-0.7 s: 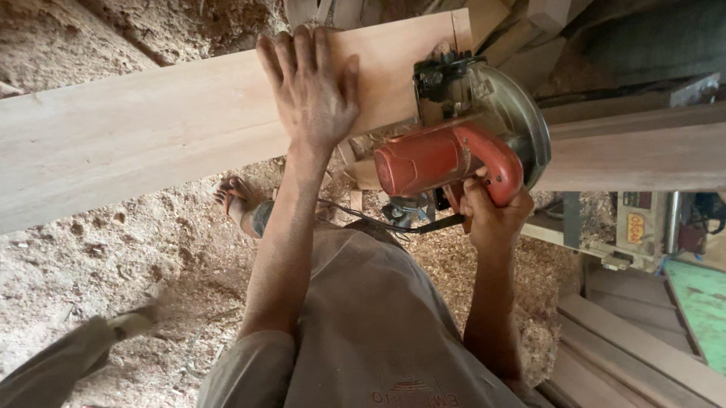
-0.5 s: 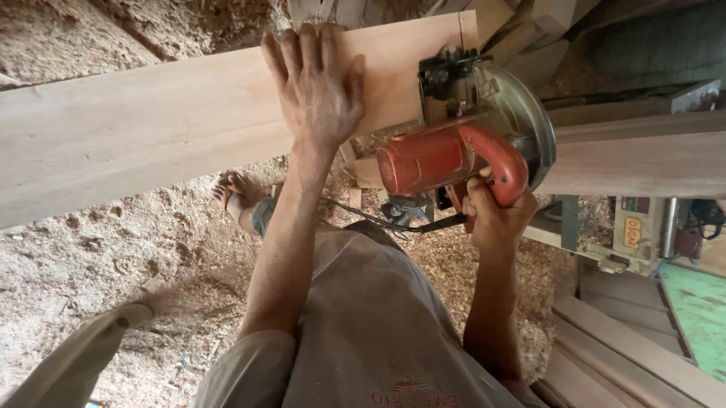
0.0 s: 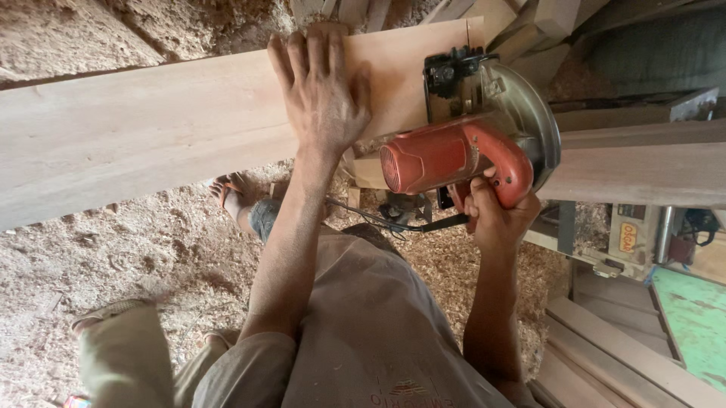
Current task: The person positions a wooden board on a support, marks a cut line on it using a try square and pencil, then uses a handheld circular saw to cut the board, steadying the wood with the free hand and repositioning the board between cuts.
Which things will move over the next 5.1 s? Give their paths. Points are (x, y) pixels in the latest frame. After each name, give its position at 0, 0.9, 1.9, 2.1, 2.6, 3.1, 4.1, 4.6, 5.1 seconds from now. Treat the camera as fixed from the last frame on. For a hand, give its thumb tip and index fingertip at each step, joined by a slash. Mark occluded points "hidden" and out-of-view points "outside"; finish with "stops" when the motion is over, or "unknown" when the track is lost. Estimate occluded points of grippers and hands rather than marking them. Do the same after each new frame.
red circular saw: (473, 138) (471, 119) (469, 96) (469, 88) (472, 75) (471, 65) (468, 52) outside (532, 185)
long pale wooden board: (242, 113) (243, 113) (242, 112) (240, 112) (241, 106) (243, 106) (240, 104) (226, 102) (270, 118)
left hand: (362, 66)/(328, 25) (361, 75)/(330, 30) (354, 68)/(328, 26) (353, 63)/(329, 24) (352, 62)/(333, 18) (352, 58)/(334, 23) (352, 57)/(332, 24) (345, 54)/(332, 23) (389, 61)/(366, 18)
right hand: (480, 180)/(486, 172) (476, 159)/(485, 153) (477, 138)/(486, 127) (475, 130)/(484, 120) (477, 116)/(488, 106) (477, 108)/(484, 95) (472, 100)/(484, 83) (463, 43)/(488, 21) (527, 232)/(557, 207)

